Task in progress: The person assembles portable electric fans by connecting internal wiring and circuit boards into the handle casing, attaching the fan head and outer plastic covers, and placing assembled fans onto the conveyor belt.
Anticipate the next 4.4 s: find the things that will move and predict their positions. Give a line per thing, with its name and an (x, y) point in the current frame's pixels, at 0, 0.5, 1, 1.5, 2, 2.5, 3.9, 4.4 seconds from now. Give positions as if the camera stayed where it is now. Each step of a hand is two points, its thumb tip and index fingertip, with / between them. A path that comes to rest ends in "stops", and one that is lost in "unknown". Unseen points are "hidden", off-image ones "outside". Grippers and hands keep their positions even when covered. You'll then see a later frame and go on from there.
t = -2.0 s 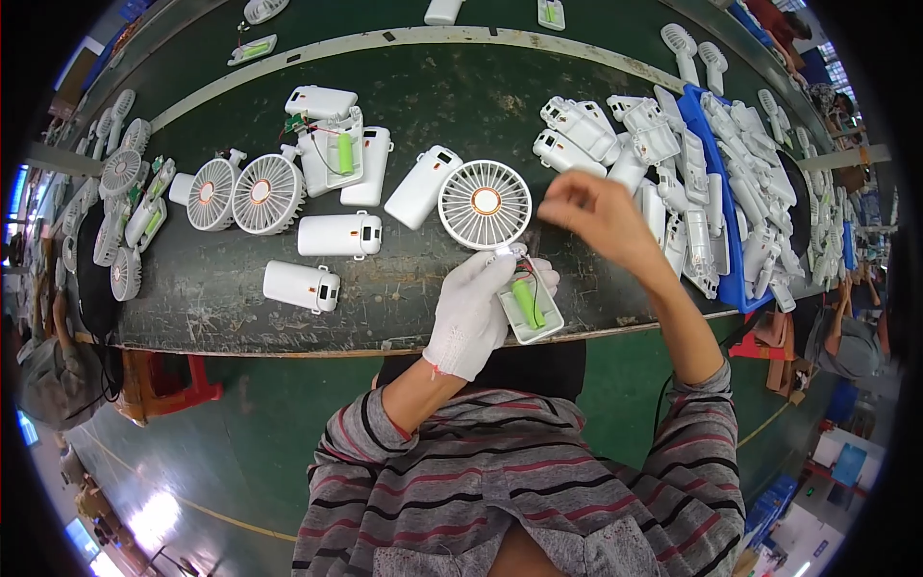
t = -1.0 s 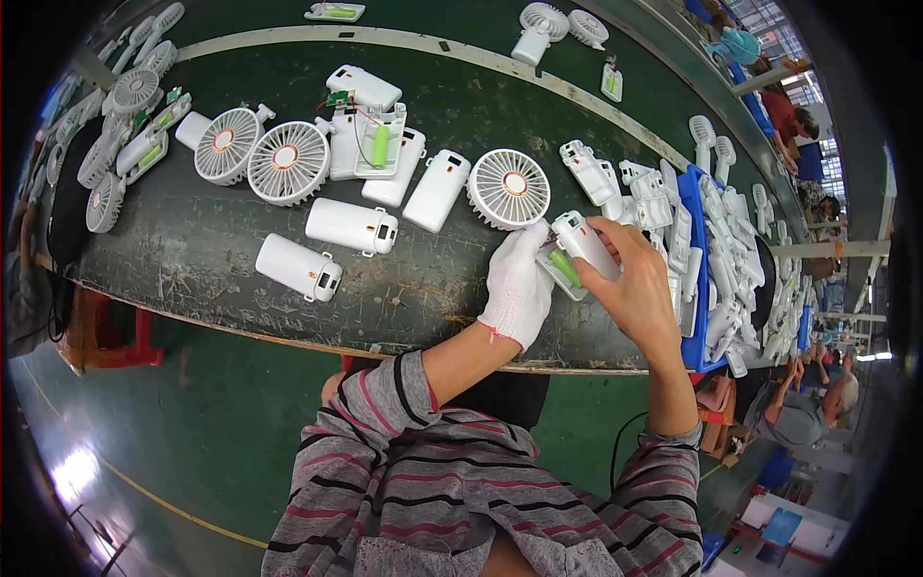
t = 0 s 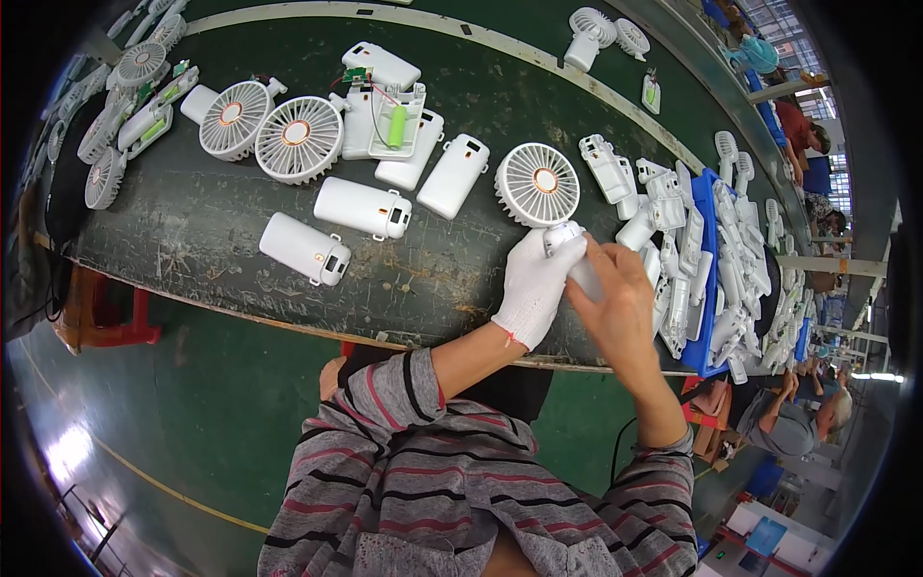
white handheld fan with green battery: (555, 224) (557, 227) (559, 227) (574, 238) (570, 223) (611, 60) (718, 108) (718, 108)
white plastic handle cover: (578, 260) (584, 260) (584, 264) (590, 290) (582, 276) (619, 91) (719, 125) (719, 125)
white fan head with wired open handle casing: (645, 66) (645, 66) (645, 66) (645, 66) (645, 66) (645, 66) (645, 104) (485, 206)
left hand: (576, 239)/(577, 230) (581, 241)/(588, 236) (578, 242)/(583, 228) (574, 278)/(582, 242) (562, 262)/(565, 229) (527, 228)/(529, 202) (532, 225)/(545, 208) (520, 266)/(527, 249)
right hand: (574, 281)/(589, 234) (582, 280)/(594, 236) (574, 284)/(601, 246) (563, 311)/(558, 311) (570, 290)/(546, 296) (617, 96)/(603, 117) (660, 103)/(642, 103) (524, 182)/(524, 160)

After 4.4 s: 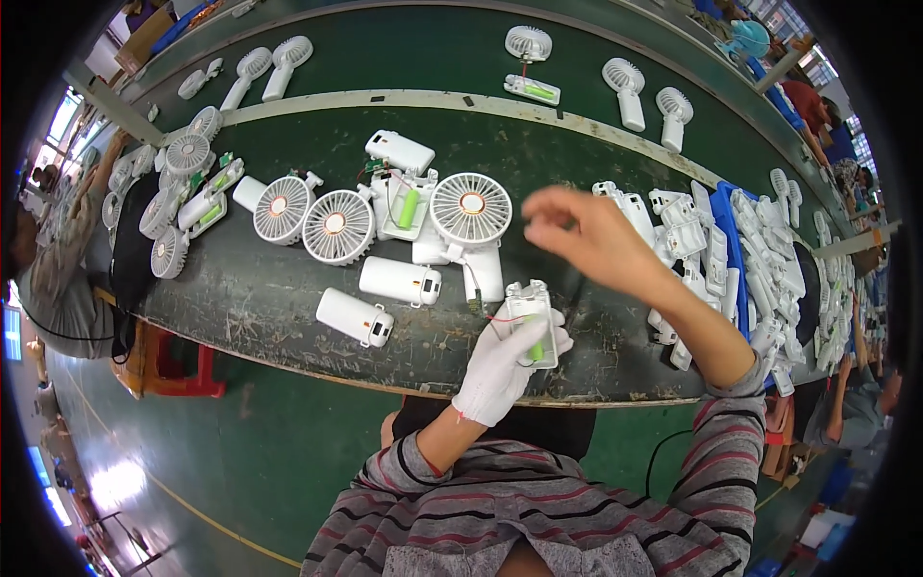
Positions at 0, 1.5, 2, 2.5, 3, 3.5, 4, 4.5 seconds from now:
white fan head with wired open handle casing: (499, 270) (604, 304) (589, 328) (560, 301) (569, 308) (573, 311) stops
left hand: (540, 318)/(548, 301) (599, 351)/(603, 329) (591, 329)/(599, 340) (553, 303)/(574, 303) (566, 308)/(581, 310) (560, 305)/(580, 314) (567, 312)/(581, 313) (574, 322)/(587, 320)
right hand: (531, 243)/(532, 221) (636, 265)/(624, 247) (608, 282)/(601, 263) (589, 327)/(598, 301) (589, 339)/(592, 331) (594, 324)/(593, 316) (598, 330)/(595, 322) (597, 333)/(595, 327)

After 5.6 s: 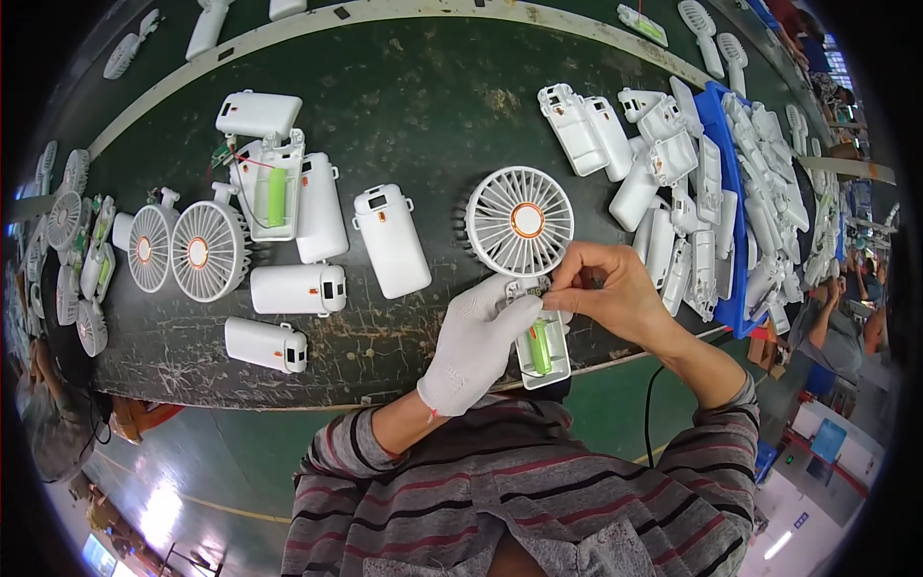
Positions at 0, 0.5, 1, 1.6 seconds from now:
left hand: (531, 302)/(545, 294) (527, 287)/(546, 284) (523, 269)/(541, 272) (520, 252)/(536, 247)

